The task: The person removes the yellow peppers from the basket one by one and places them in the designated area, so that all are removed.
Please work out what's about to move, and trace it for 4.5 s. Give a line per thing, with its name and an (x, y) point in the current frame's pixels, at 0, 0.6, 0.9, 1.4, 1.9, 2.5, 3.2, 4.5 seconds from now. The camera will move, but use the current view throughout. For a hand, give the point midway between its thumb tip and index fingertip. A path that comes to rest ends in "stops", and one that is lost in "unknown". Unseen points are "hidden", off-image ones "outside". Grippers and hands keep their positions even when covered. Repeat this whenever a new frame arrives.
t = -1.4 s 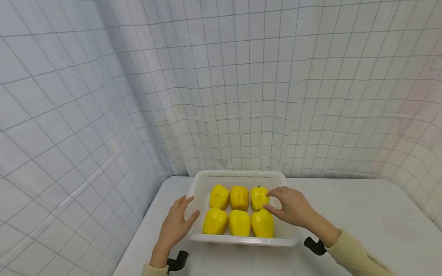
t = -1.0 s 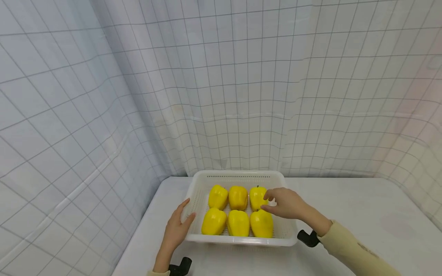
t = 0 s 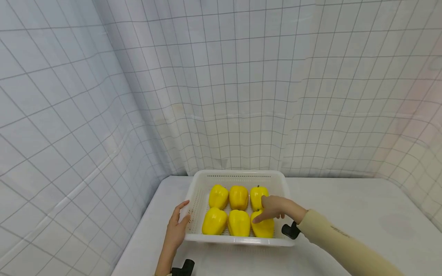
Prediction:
yellow bell pepper: (262, 225) (262, 225) (263, 225) (263, 225) (263, 222) (264, 216) (269, 205) (288, 189)
right hand: (251, 213) (248, 217) (248, 218) (248, 218) (248, 213) (249, 208) (256, 199) (280, 179)

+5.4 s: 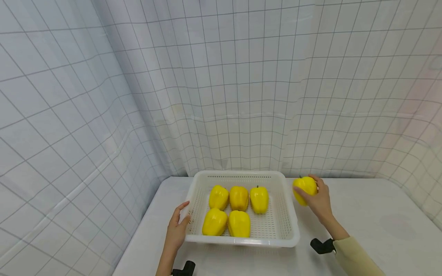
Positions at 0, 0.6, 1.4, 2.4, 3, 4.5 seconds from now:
yellow bell pepper: (305, 191) (306, 197) (307, 201) stops
right hand: (296, 181) (299, 188) (299, 193) (300, 193) (301, 194) (277, 180)

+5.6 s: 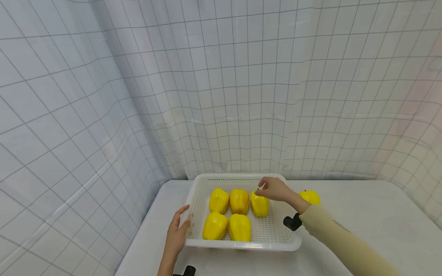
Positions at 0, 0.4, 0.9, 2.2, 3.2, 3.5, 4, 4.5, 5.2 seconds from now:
yellow bell pepper: (260, 203) (260, 203) (260, 203) (261, 200) (260, 188) (262, 185) (272, 183) (290, 180) (322, 182)
right hand: (250, 191) (250, 194) (249, 197) (251, 193) (250, 182) (251, 180) (261, 176) (282, 173) (317, 175)

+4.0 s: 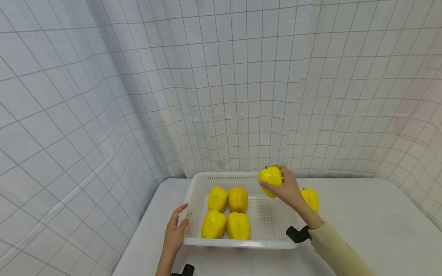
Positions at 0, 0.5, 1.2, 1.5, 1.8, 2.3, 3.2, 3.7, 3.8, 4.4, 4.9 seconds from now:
yellow bell pepper: (271, 182) (288, 179) (321, 180) (328, 183) (329, 185) (331, 193) (330, 200) stops
right hand: (259, 175) (281, 172) (315, 173) (321, 176) (324, 179) (325, 186) (325, 194) (324, 195) (324, 194) (325, 195) (330, 196)

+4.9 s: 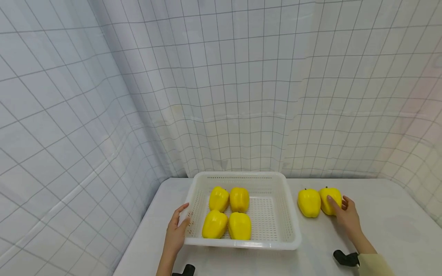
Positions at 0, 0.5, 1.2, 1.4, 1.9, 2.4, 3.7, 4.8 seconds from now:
right hand: (332, 197) (335, 196) (306, 188) (294, 187) (259, 192) (241, 201) (230, 216) (228, 219)

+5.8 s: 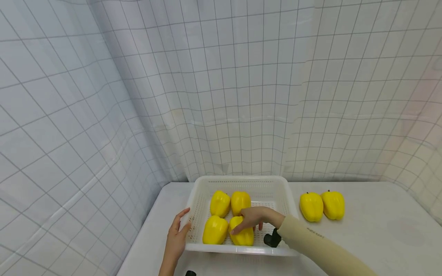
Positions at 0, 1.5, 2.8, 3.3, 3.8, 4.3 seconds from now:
yellow bell pepper: (241, 232) (246, 223) (251, 207) (252, 200) (256, 196) (263, 193)
right hand: (228, 224) (233, 216) (238, 203) (242, 195) (246, 190) (253, 187)

